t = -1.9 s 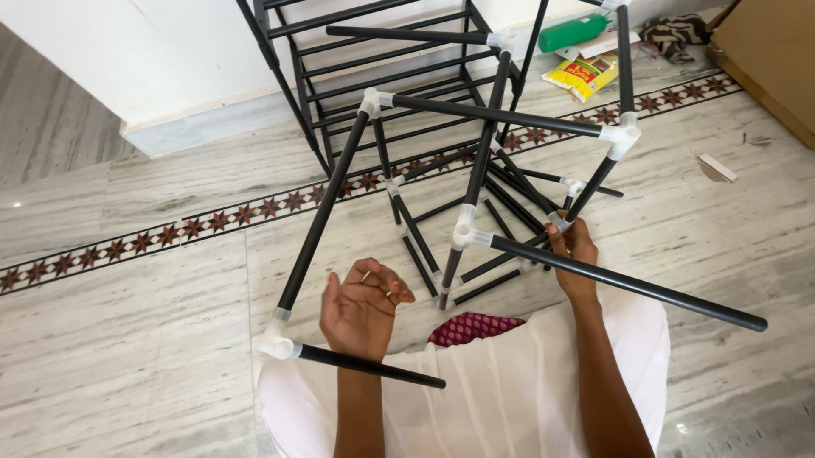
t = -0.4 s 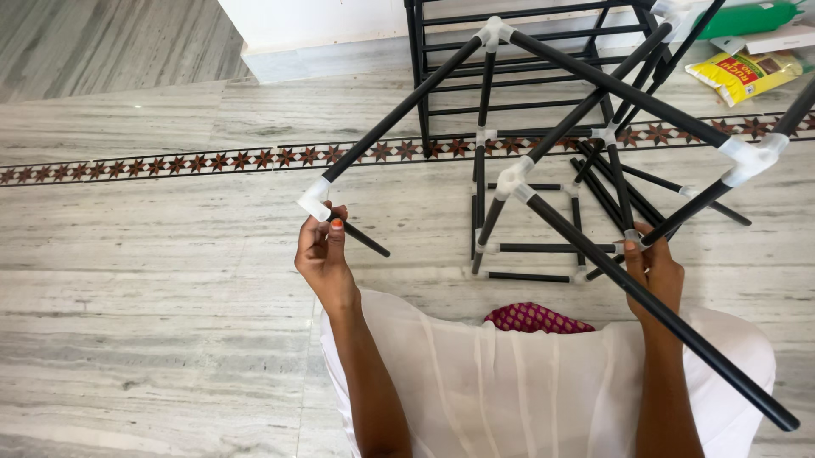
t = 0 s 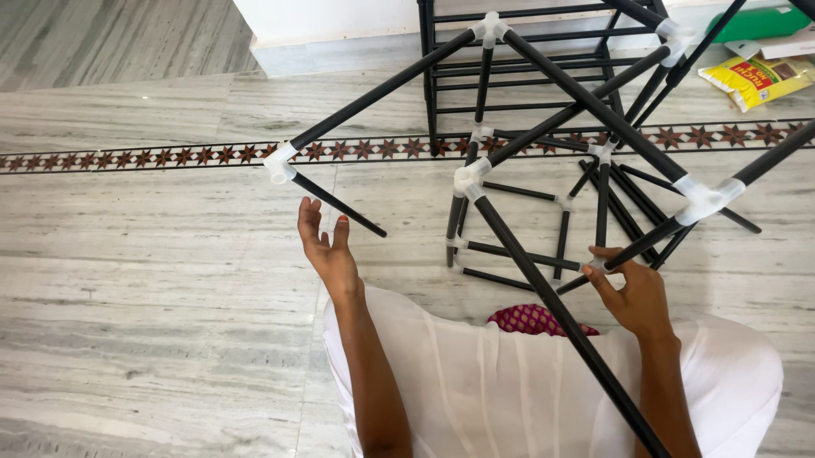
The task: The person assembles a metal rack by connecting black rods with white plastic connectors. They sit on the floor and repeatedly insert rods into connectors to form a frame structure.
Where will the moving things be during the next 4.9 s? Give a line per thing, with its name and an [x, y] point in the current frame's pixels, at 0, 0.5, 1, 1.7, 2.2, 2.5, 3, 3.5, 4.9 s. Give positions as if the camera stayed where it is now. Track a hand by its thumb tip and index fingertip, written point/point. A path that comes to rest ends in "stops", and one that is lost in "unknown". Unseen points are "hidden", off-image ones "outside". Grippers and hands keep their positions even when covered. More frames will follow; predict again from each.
black rod frame with white connectors: [541, 172] [523, 179] [523, 175] [507, 185] [545, 168] [540, 159] [543, 160] [535, 152] [528, 157]
black rod with white end connector: [331, 201] [331, 201] [366, 216] [347, 237] [358, 236] [361, 239] [363, 238] [362, 241] [371, 264]
black rod with white end connector: hidden hidden hidden outside outside [785, 304] [812, 245] [790, 293] outside
left hand: [344, 221]/[308, 198] [339, 226]/[312, 201] [391, 236]/[381, 215] [401, 237]/[401, 236] [421, 236]/[409, 234] [414, 243]/[411, 233] [419, 245]/[410, 234] [418, 244]/[409, 234] [428, 245]/[412, 243]
right hand: [585, 266]/[593, 248] [545, 286]/[551, 271] [538, 287]/[543, 272] [666, 273]/[660, 265] outside/[800, 319] outside/[795, 290] outside outside outside

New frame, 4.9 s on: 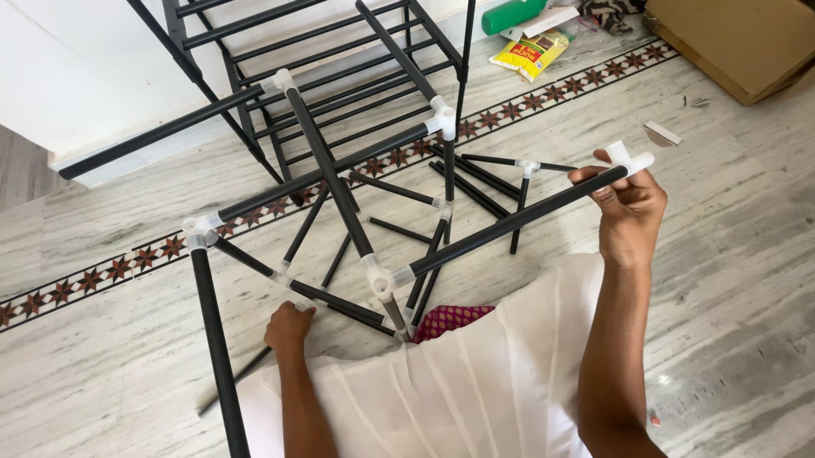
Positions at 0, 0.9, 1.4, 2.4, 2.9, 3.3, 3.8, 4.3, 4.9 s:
black rod frame with white connectors: [350, 210] [357, 212] [352, 207] [352, 207] [352, 207] [338, 203] [304, 189] [303, 190] [298, 185]
black rod with white end connector: [255, 361] [254, 353] [267, 352] [330, 348] [532, 261] [504, 237] [515, 157] [474, 155] [474, 155]
black rod with white end connector: [615, 184] [581, 246] [573, 260] [434, 364] [555, 272] [483, 234] [504, 179] [490, 186] [448, 215]
left hand: [313, 311]/[297, 315] [278, 286]/[272, 281] [238, 327]/[253, 328] outside/[384, 366] [368, 346]/[342, 312] [400, 314]/[396, 312] [359, 292]/[357, 288] [356, 290]/[354, 284] [348, 290]/[348, 288]
right hand: [587, 176]/[600, 151] [679, 177]/[652, 174] [533, 307]/[523, 284] [407, 413]/[402, 382] [530, 285]/[518, 273] [504, 244]/[512, 241] [569, 170]/[573, 172] [515, 182]/[540, 153] [493, 187]/[496, 173]

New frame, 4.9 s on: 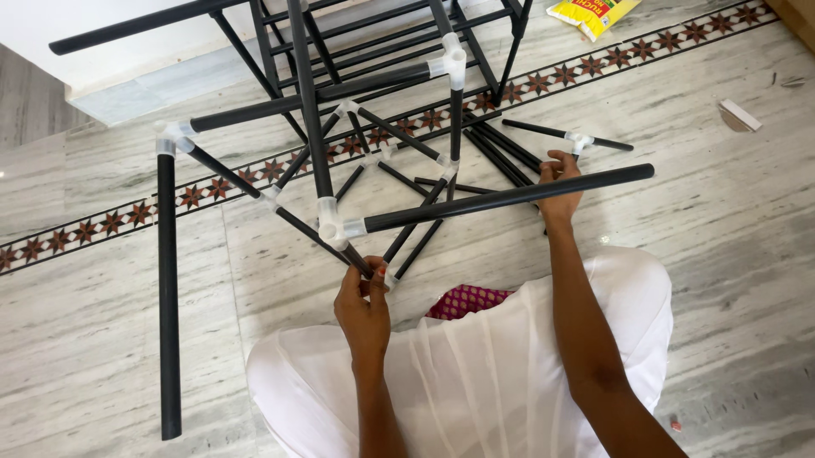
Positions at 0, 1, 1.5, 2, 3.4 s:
black rod frame with white connectors: [337, 146] [348, 161] [333, 160] [365, 147] [351, 147]
black rod with white end connector: [490, 192] [529, 182] [537, 189] hidden hidden
left hand: [382, 265]/[381, 263] [378, 278]/[376, 276] [365, 266]/[365, 260] [402, 264]/[394, 253] [395, 257]/[384, 251]
right hand: [547, 167]/[553, 150] [458, 164]/[456, 152] [499, 172]/[502, 152] unknown

